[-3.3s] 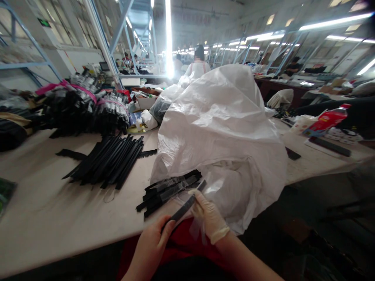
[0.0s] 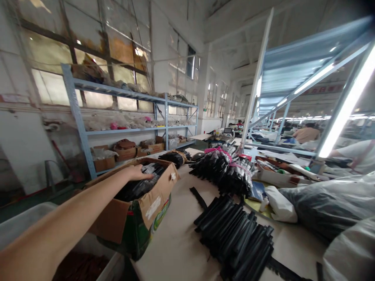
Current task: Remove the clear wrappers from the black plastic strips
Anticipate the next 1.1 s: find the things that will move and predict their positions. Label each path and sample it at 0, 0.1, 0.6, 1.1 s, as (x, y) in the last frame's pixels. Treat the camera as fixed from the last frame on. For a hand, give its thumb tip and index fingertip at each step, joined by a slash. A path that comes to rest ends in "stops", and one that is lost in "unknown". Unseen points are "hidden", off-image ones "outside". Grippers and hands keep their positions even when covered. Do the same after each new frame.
bundle of wrapped black strips: hidden (143, 179) (146, 181) (154, 186)

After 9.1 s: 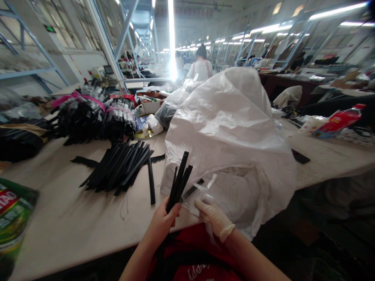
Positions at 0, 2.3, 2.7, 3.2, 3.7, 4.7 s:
handful of black plastic strips: (178, 187) (179, 191) (188, 193) (190, 185) (194, 192) (179, 197)
clear plastic wrappers: (201, 203) (196, 214) (203, 217) (208, 216) (205, 218) (204, 207)
black plastic strip: hidden (199, 194) (199, 198) (185, 200) (171, 201) (171, 201)
left hand: (180, 203)/(180, 205) (181, 209)/(180, 209) (184, 207)/(184, 209) (182, 193)/(183, 192) (193, 216)/(193, 212) (181, 213)/(181, 213)
right hand: (193, 200)/(197, 205) (192, 199)/(190, 203) (200, 193)/(197, 200) (209, 189)/(208, 190) (205, 192)/(203, 189) (200, 196)/(203, 201)

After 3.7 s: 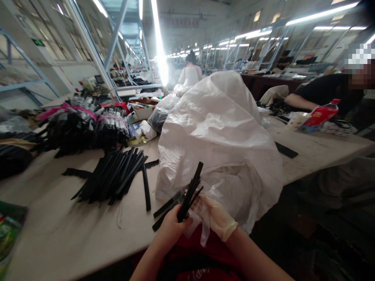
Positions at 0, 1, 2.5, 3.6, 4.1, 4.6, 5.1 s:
handful of black plastic strips: (189, 195) (174, 201) (181, 212) (167, 202) (179, 198) (180, 195) (190, 201)
clear plastic wrappers: (200, 220) (199, 209) (207, 205) (208, 207) (195, 229) (208, 220) (201, 214)
black plastic strip: hidden hidden hidden (187, 207) (197, 200) (184, 205) (170, 211)
left hand: (189, 219)/(189, 215) (175, 217)/(176, 217) (179, 233)/(181, 226) (173, 219)/(171, 222) (175, 212)/(175, 213) (170, 208)/(171, 209) (193, 224)/(191, 222)
right hand: (199, 194)/(197, 191) (193, 199)/(198, 203) (198, 191)/(200, 198) (197, 193)/(190, 198) (193, 197)/(193, 206) (203, 195)/(201, 192) unknown

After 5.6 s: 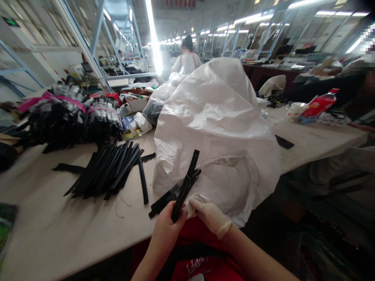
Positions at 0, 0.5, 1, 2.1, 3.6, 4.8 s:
handful of black plastic strips: (185, 191) (182, 195) (174, 196) (170, 189) (165, 225) (170, 200)
clear plastic wrappers: (191, 208) (189, 212) (187, 209) (193, 203) (219, 172) (189, 193)
black plastic strip: hidden hidden hidden hidden (186, 208) (187, 195)
left hand: (185, 211)/(184, 207) (189, 220)/(187, 216) (187, 220)/(179, 221) (184, 208)/(178, 211) (168, 233)/(174, 228) (168, 206)/(169, 206)
right hand: (190, 200)/(190, 206) (188, 215)/(189, 213) (190, 216)/(187, 199) (216, 192)/(204, 196) (207, 178)/(205, 181) (197, 186)/(187, 189)

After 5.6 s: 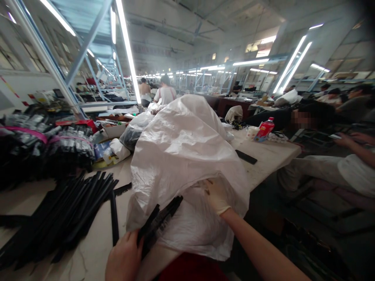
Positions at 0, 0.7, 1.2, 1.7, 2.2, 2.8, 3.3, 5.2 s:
handful of black plastic strips: (146, 226) (168, 235) (136, 223) (151, 218) (170, 255) (160, 262) (147, 270) (150, 252)
clear plastic wrappers: (205, 187) (208, 268) (168, 275) (175, 247) (196, 214) (193, 221) (173, 234) hidden
black plastic strip: (156, 239) (145, 246) hidden hidden hidden hidden hidden hidden
black plastic strip: hidden hidden hidden hidden (181, 240) (181, 239) (173, 238) (159, 228)
left hand: (139, 236)/(140, 236) (176, 240)/(177, 237) (150, 219)/(148, 228) (157, 229)/(159, 228) (174, 263)/(176, 275) (169, 271)/(169, 272) (157, 270)/outside (151, 255)/(154, 244)
right hand: (204, 189)/(202, 181) (184, 226)/(186, 235) outside (180, 243)/(181, 253) (193, 208)/(193, 216) (184, 230)/(184, 237) (182, 223)/(169, 225) (209, 195)/(208, 198)

